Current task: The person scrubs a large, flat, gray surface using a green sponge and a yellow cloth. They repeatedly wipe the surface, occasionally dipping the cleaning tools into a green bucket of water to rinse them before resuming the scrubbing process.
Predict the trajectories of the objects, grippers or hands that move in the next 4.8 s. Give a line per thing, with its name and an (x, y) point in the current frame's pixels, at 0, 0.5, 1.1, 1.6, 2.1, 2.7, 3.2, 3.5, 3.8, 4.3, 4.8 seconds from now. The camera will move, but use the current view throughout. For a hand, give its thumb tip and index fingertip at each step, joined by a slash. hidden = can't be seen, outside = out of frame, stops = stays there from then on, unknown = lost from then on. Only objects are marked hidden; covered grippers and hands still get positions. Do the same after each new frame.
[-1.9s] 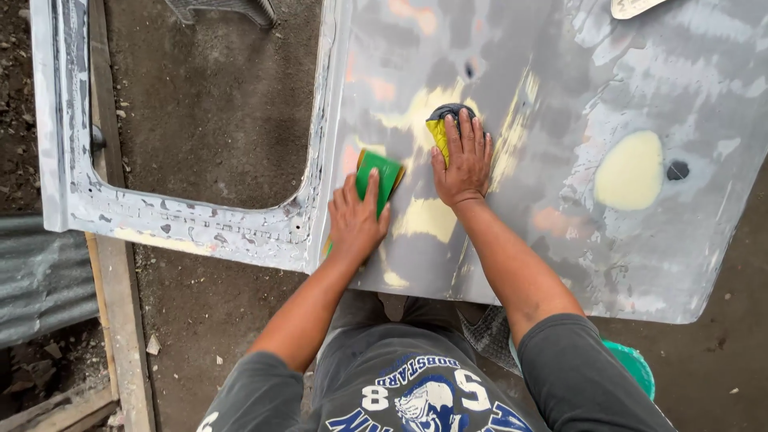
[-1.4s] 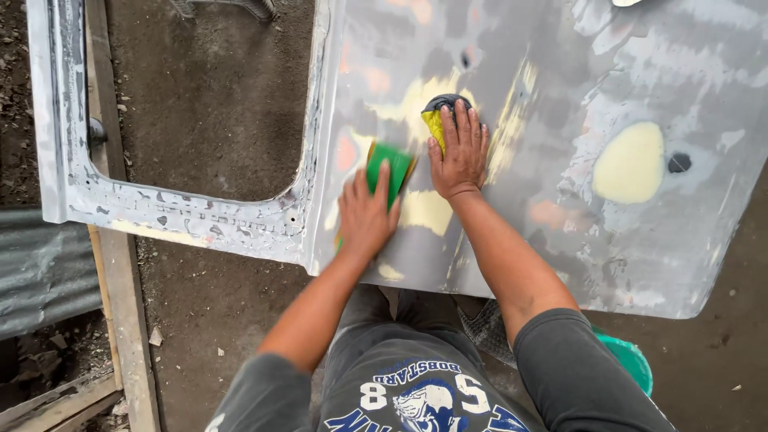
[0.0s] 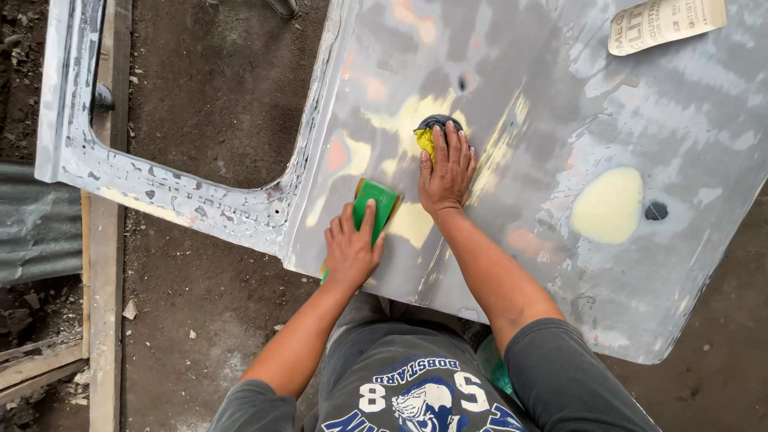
green sanding block sponge: (371, 212) (380, 139) (369, 98) (357, 93) (333, 167) (322, 182) (345, 145) (350, 133) (354, 119) (368, 87) (358, 129)
left hand: (385, 228)/(373, 191) (392, 167)/(377, 126) (379, 126)/(366, 83) (367, 124)/(351, 81) (345, 190)/(333, 151) (335, 203)/(325, 164) (354, 172)/(345, 130) (361, 163)/(349, 122) (365, 149)/(352, 105) (377, 118)/(365, 73) (371, 158)/(359, 118)

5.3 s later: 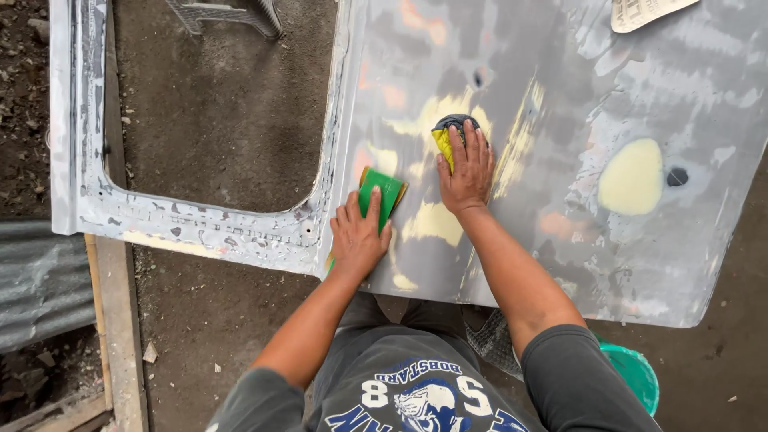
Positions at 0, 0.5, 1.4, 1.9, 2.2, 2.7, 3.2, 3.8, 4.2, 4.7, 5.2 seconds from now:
green sanding block sponge: (376, 202) (381, 173) (400, 149) (404, 201) (427, 86) (406, 147) (398, 200) (387, 205) (382, 110) (380, 98) (366, 211)
yellow and gray cloth: (452, 137) (453, 140) (452, 136) (459, 136) (462, 136) (460, 137) (462, 136) (462, 137) (461, 137) (460, 142) (460, 119)
left hand: (391, 217)/(378, 179) (392, 192)/(379, 152) (415, 177)/(403, 136) (414, 220)/(407, 180) (437, 123)/(427, 79) (420, 174)/(409, 133) (406, 221)/(400, 180) (396, 233)/(390, 193) (395, 142)/(381, 100) (392, 128)/(377, 86) (374, 236)/(366, 198)
right hand: (443, 156)/(455, 126) (440, 157)/(454, 128) (442, 155)/(456, 125) (449, 152)/(465, 126) (452, 153)/(467, 127) (450, 154)/(465, 128) (449, 152)/(467, 126) (448, 152)/(467, 125) (449, 153)/(467, 126) (443, 159)/(462, 131) (445, 138)/(465, 106)

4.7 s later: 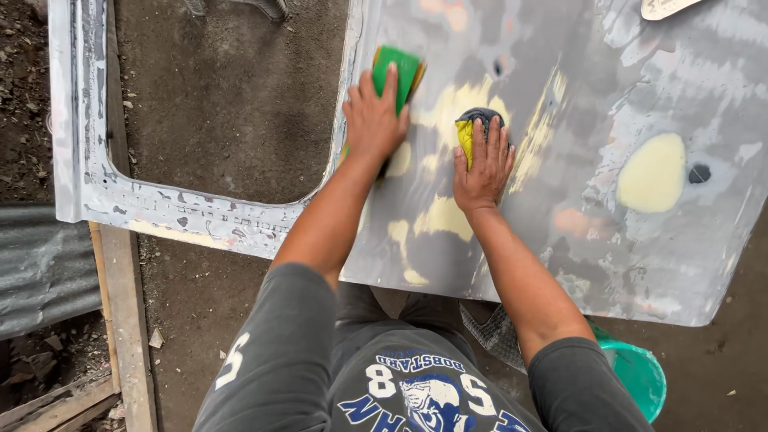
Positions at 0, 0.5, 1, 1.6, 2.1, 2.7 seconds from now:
green sanding block sponge: (392, 83) (376, 202) (304, 170) (320, 205) (313, 204) (397, 192)
yellow and gray cloth: (475, 131) (476, 106) (345, 164) (483, 44) (359, 192) (478, 209)
left hand: (405, 115)/(390, 70) (384, 228)/(377, 188) (328, 168)/(291, 129) (340, 199)/(309, 163) (330, 198)/(299, 162) (409, 179)/(413, 169)
right hand: (457, 148)/(478, 119) (459, 126)/(481, 93) (352, 183)/(342, 149) (459, 71)/(486, 32) (360, 221)/(357, 185) (464, 216)/(478, 203)

